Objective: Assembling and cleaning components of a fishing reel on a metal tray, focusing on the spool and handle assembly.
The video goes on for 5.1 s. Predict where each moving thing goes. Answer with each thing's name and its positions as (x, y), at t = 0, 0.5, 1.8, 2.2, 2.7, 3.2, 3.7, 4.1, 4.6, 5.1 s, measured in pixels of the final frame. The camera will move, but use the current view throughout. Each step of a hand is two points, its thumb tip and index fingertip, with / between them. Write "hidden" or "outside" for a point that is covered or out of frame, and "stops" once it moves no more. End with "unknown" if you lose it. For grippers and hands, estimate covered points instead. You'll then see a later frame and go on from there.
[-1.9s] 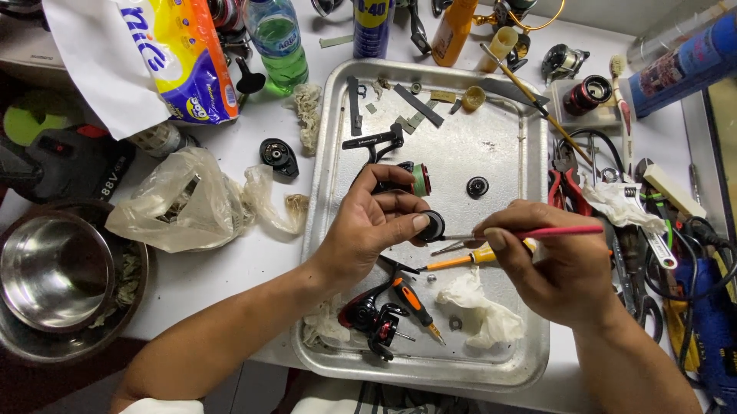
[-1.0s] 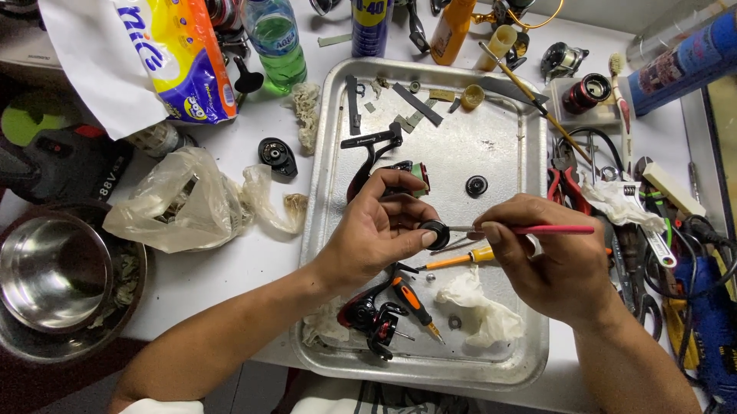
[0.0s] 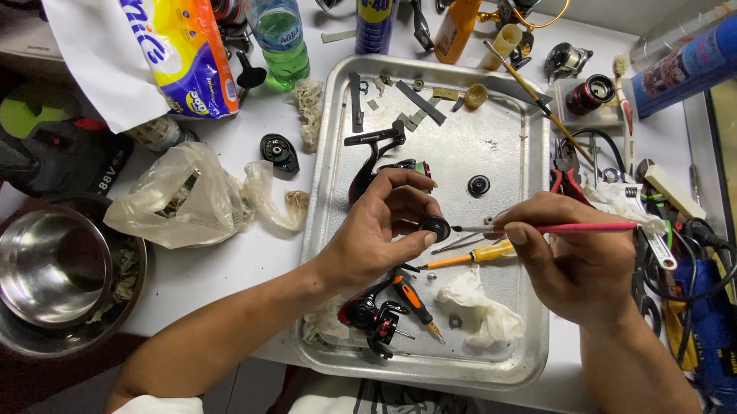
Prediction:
round black drag knob: (435, 229) (429, 225) (434, 227) (435, 227) (436, 223) (432, 219) (425, 209) stops
thin pink-handled brush: (546, 228) (508, 227) (519, 227) (524, 229) (533, 237) (520, 247) (514, 252) (506, 252) (502, 254) (513, 245)
left hand: (432, 238)/(431, 188) (435, 240)/(429, 186) (439, 243)/(429, 187) (439, 244)/(430, 188) (438, 241)/(428, 187) (436, 234)/(425, 185) (425, 220)/(413, 180) (421, 216)/(412, 181) (419, 213)/(406, 178) (417, 212)/(402, 180)
right hand: (514, 229)/(506, 221) (473, 231)/(485, 219) (486, 225)/(491, 220) (494, 222)/(501, 222) (498, 233)/(507, 226) (485, 239)/(495, 240) (481, 241)/(484, 239) (473, 244)/(474, 240) (470, 243)/(472, 239) (477, 238)/(479, 227)

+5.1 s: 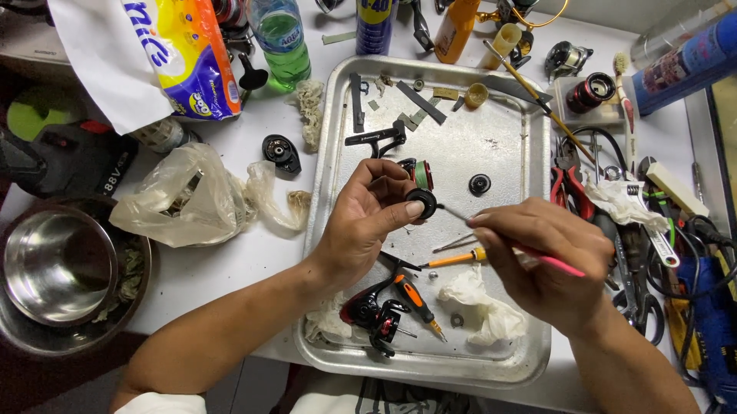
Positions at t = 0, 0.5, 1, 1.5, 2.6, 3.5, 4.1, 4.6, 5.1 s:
round black drag knob: (421, 204) (428, 204) (433, 202) (436, 209) (427, 197) (425, 193) (423, 193) (431, 204) (431, 206)
thin pink-handled brush: (511, 240) (517, 249) (524, 240) (531, 246) (528, 99) (503, 74) (515, 70) (537, 213) (540, 208)
left hand: (417, 210)/(402, 178) (427, 213)/(422, 185) (410, 203)/(423, 176) (414, 211)/(423, 172) (410, 197)/(409, 163) (405, 195)/(406, 155) (405, 193)/(405, 156) (411, 203)/(412, 166) (409, 206)/(412, 165)
right hand: (476, 234)/(478, 223) (484, 241)/(487, 230) (497, 229)/(497, 219) (500, 239)/(496, 227) (519, 101)/(524, 96) (491, 76)/(492, 73) (501, 70)/(504, 69) (514, 216)/(506, 206) (522, 201)/(517, 200)

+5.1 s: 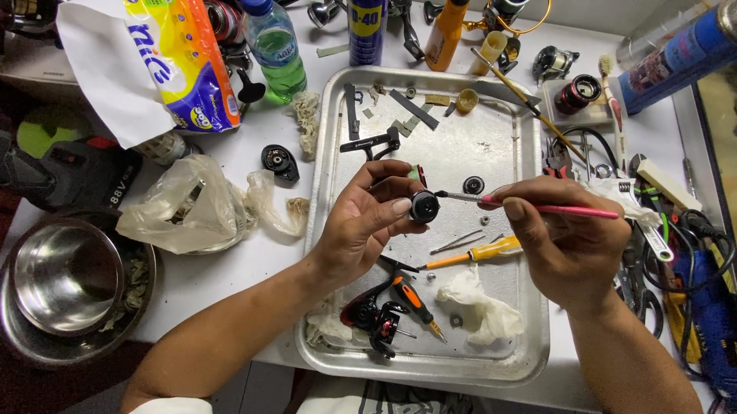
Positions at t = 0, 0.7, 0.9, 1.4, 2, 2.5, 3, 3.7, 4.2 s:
thin pink-handled brush: (527, 205) (507, 232) (522, 234) (504, 243) (510, 244) (520, 241) (516, 238) (503, 260) (506, 259)
right hand: (510, 199)/(506, 198) (483, 231)/(478, 220) (499, 227)/(495, 222) (483, 235)/(483, 229) (491, 241)/(482, 231) (501, 235)/(494, 227) (500, 228)/(492, 222) (484, 254)/(469, 248) (483, 254)/(470, 246)

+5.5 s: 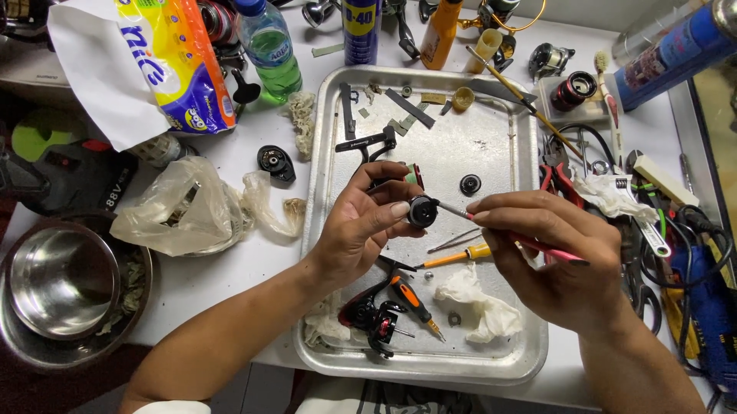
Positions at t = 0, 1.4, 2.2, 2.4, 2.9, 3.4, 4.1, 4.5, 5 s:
round black drag knob: (423, 212) (422, 214) (427, 223) (429, 222) (414, 203) (402, 187) (402, 183) (404, 187) (414, 197)
thin pink-handled brush: (509, 232) (522, 239) (506, 243) (500, 260) (599, 186) (494, 125) (485, 127) (482, 128) (491, 133)
left hand: (401, 210)/(403, 172) (402, 212)/(404, 173) (411, 222)/(408, 181) (414, 221)/(412, 181) (395, 203)/(394, 162) (381, 185)/(378, 144) (380, 180)/(376, 141) (384, 185)/(380, 146) (390, 195)/(389, 156)
right hand: (488, 227)/(480, 221) (498, 237)/(495, 225) (477, 246)/(470, 235) (477, 260)/(467, 242) (571, 181)/(565, 171) (500, 149)/(490, 130) (484, 133)/(495, 134) (480, 141)/(493, 137) (430, 217)/(429, 170)

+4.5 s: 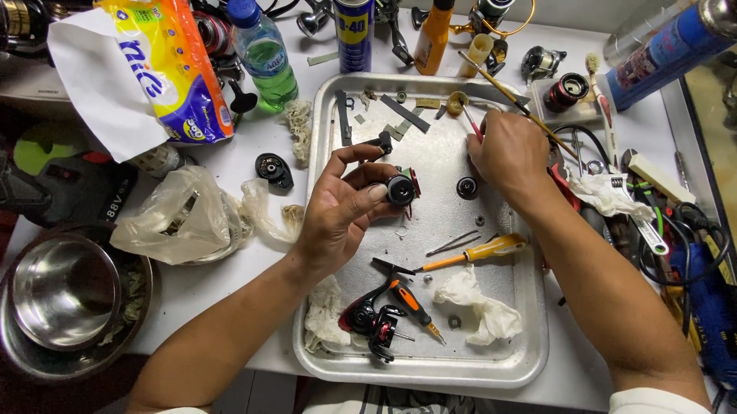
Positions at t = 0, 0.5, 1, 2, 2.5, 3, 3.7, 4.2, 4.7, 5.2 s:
round black drag knob: (400, 190) (409, 200) (423, 205) (476, 154) (457, 176) (427, 206) (419, 212) (417, 219) stops
black and red spinning reel with green line: (381, 184) (381, 184) (381, 184) (381, 184) (375, 187) (381, 202) (381, 207) (381, 213) stops
left hand: (380, 189)/(375, 150) (386, 199)/(384, 160) (398, 203)/(394, 166) (349, 180)/(339, 142) (358, 170)/(348, 182) (362, 175)/(364, 179) (364, 172)/(371, 179) (370, 174)/(372, 184) (373, 198)/(362, 204) (367, 194)/(356, 200)
right hand: (475, 143)/(488, 139) (426, 220)/(423, 172) (425, 220)/(423, 183) (476, 175)/(489, 147) (454, 197)/(464, 167) (427, 220)/(434, 193) (439, 217)/(428, 207) (437, 221)/(427, 218) (423, 227)/(421, 237) (421, 227)/(417, 232)

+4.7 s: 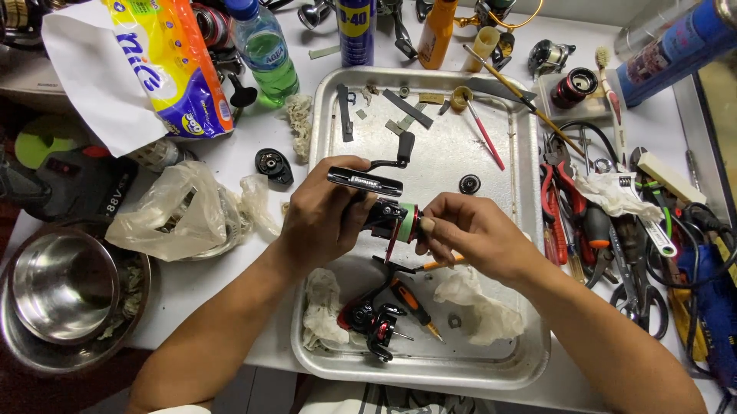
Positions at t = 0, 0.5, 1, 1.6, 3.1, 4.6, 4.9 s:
left hand: (370, 196)/(360, 201) (365, 191)/(354, 197) (360, 177)/(358, 189) (364, 177)/(359, 182) (360, 179)/(353, 185) (367, 182)/(359, 191) (371, 192)/(360, 196)
right hand: (422, 225)/(420, 235) (420, 225)/(416, 230) (427, 222)/(428, 205) (429, 205)/(432, 233) (424, 222)/(428, 204) (427, 229)/(426, 226) (419, 224)/(420, 255)

